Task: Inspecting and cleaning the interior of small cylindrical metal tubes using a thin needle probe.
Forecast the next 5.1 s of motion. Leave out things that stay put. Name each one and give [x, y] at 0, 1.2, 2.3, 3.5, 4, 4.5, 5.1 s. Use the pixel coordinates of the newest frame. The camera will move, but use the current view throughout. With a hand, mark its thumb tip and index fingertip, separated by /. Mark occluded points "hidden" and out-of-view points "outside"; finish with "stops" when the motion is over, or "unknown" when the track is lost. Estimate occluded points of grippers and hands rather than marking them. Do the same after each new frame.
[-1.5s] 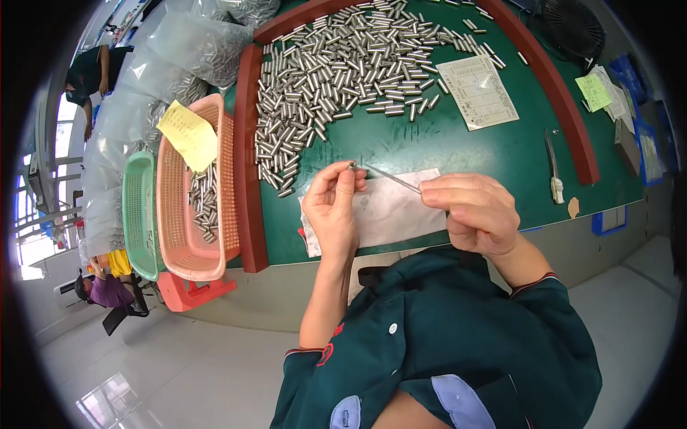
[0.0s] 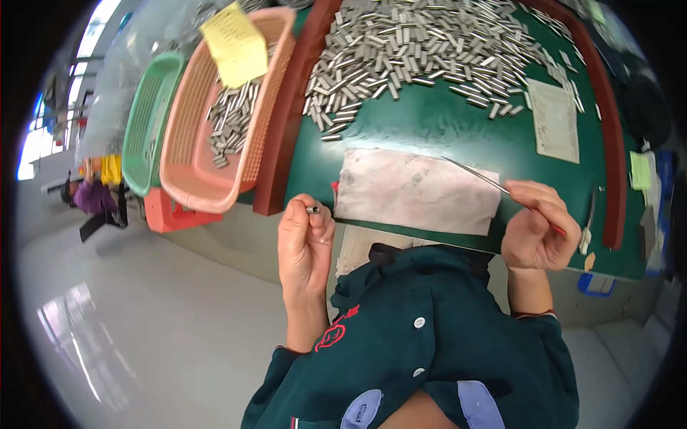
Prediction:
thin needle probe with red handle: [508, 193] [502, 179] [505, 186] [508, 191] [510, 196] [513, 194] [494, 188]
small metal tube: [312, 210] [320, 228] [358, 142] hidden hidden hidden hidden
left hand: [288, 202]/[307, 206] [306, 228]/[316, 230] [337, 143]/[340, 147] [341, 112]/[334, 107] [423, 150]/[428, 143] [425, 153]/[428, 145] [438, 160]/[434, 152]
right hand: [529, 215]/[543, 201] [546, 203]/[550, 186] [525, 203]/[532, 193] [519, 203]/[532, 195] [516, 230]/[530, 211] [519, 228]/[534, 214] [485, 220]/[506, 205]

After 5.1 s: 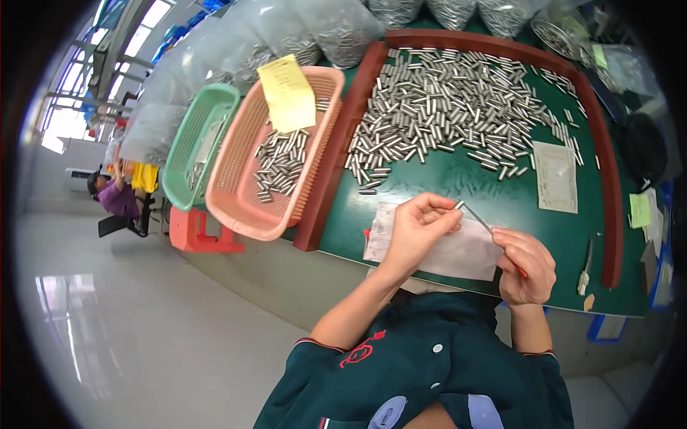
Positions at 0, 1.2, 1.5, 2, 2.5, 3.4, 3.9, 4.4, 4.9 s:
thin needle probe with red handle: [495, 235] [513, 260] [498, 241] [497, 243] [490, 234] [470, 247] [467, 246] [471, 254] [510, 231]
small metal tube: [458, 206] [448, 190] [443, 196] [446, 201] [447, 200] [435, 196] [431, 195] [423, 188] [443, 200]
left hand: [453, 213]/[451, 207] [439, 196]/[444, 190] [432, 194]/[441, 194] [436, 197]/[445, 199] [437, 200]/[443, 200] [434, 202]/[431, 196] [431, 200]/[428, 196] [421, 192]/[419, 186] [437, 204]/[440, 195]
right hand: [487, 260]/[504, 248] [511, 270]/[525, 270] [494, 257]/[516, 251] [492, 258]/[509, 254] [481, 247]/[499, 244] [463, 271]/[470, 264] [465, 274]/[467, 261] [473, 281]/[477, 271] [516, 241]/[526, 239]

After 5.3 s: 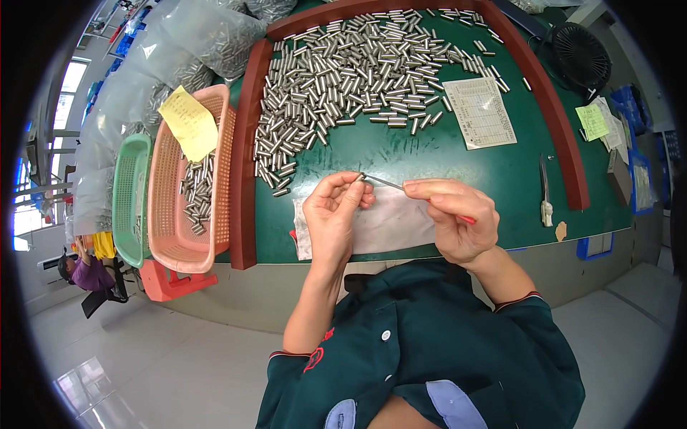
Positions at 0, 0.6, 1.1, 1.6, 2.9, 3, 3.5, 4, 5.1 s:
thin needle probe with red handle: [418, 194] [413, 217] [414, 209] [407, 214] [433, 204] [432, 206] [431, 200] [426, 200] [420, 197]
small metal tube: [360, 178] [353, 176] [353, 180] [354, 180] [344, 193] [346, 206] [321, 199] [320, 195] [304, 201]
left hand: [357, 185]/[356, 175] [349, 181]/[346, 174] [342, 180]/[355, 176] [347, 183]/[358, 181] [337, 196]/[334, 189] [344, 204]/[340, 200] [310, 198]/[315, 196] [308, 197]/[315, 191] [293, 194]/[307, 203]
right hand: [426, 204]/[436, 197] [414, 249]/[426, 229] [416, 235]/[429, 213] [404, 242]/[418, 222] [429, 226]/[453, 211] [429, 226]/[453, 211] [437, 221]/[454, 204] [440, 219]/[455, 204] [444, 214]/[454, 196]

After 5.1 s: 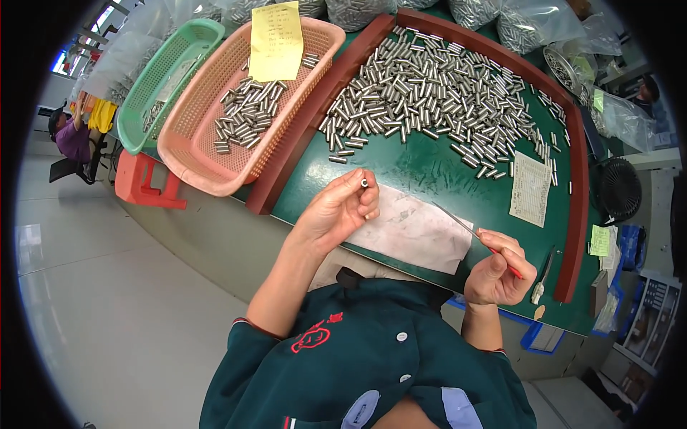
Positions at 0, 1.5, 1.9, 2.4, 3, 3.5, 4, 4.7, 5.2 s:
thin needle probe with red handle: [479, 237] [486, 242] [485, 244] [479, 240] [459, 235] [455, 245] [471, 242] [464, 241] [448, 239]
left hand: [357, 171]/[366, 186] [388, 129]/[386, 123] [416, 197]/[417, 195] [416, 200]/[416, 197] [416, 200]/[416, 196] [415, 199]/[415, 195] [414, 196]/[415, 194] [405, 183]/[411, 187] [406, 185]/[411, 188]
right hand: [493, 260]/[504, 250] [484, 255]/[501, 250] [481, 261]/[500, 255] [469, 252]/[491, 250] [443, 253]/[463, 245] [437, 273]/[461, 261] [459, 262]/[476, 254] [445, 263]/[470, 255] [425, 264]/[452, 254]

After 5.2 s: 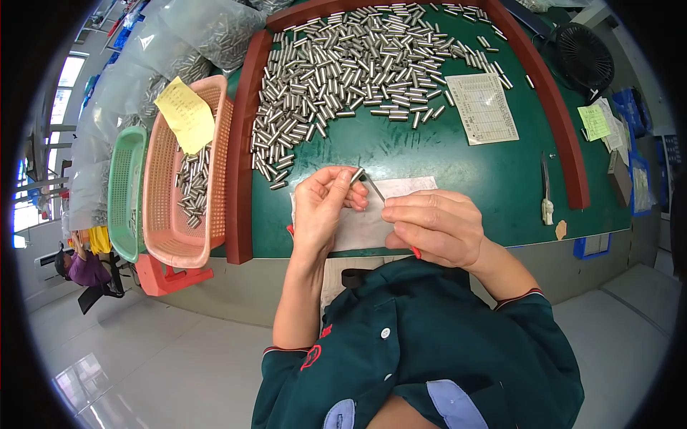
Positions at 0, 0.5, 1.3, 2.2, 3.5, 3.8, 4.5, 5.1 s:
thin needle probe with red handle: [390, 210] [385, 218] [397, 213] [425, 181] [417, 197] [419, 198] [417, 198] [395, 207]
right hand: [382, 244]/[396, 226] [383, 251]/[388, 237] [393, 237]/[409, 229] [438, 189]/[453, 182] [424, 205]/[439, 201] [425, 207]/[440, 203] [408, 215]/[428, 206] [391, 225]/[405, 214]

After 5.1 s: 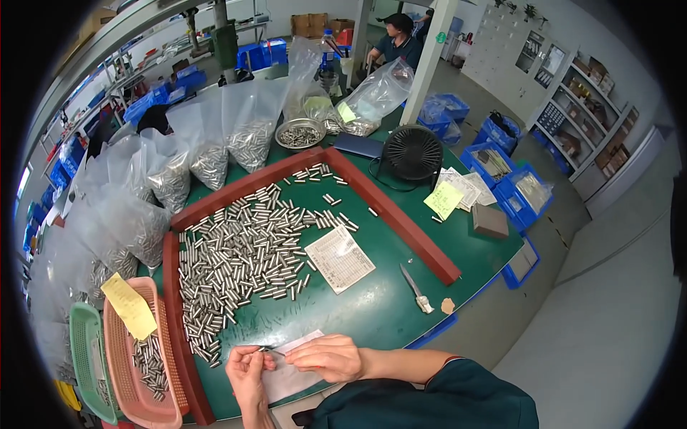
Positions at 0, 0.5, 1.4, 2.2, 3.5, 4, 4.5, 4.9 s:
thin needle probe with red handle: [292, 359] [294, 355] [288, 361] [290, 363] [303, 350] [301, 350] stops
small metal tube: [262, 350] [268, 341] [253, 347] [259, 346] [251, 364] [247, 360] [243, 357] [241, 355]
left hand: [256, 352]/[253, 349] [263, 347]/[261, 342] [242, 345]/[253, 346] [251, 346]/[257, 347] [250, 362]/[244, 362] [244, 367]/[241, 369] [231, 360]/[238, 354] [231, 358]/[240, 354]
right hand: [296, 371]/[299, 362] [309, 369]/[299, 363] [306, 384]/[303, 370] [300, 383]/[299, 371] [306, 366]/[313, 352] [304, 366]/[308, 351] [307, 362]/[313, 349] [307, 360]/[312, 346]

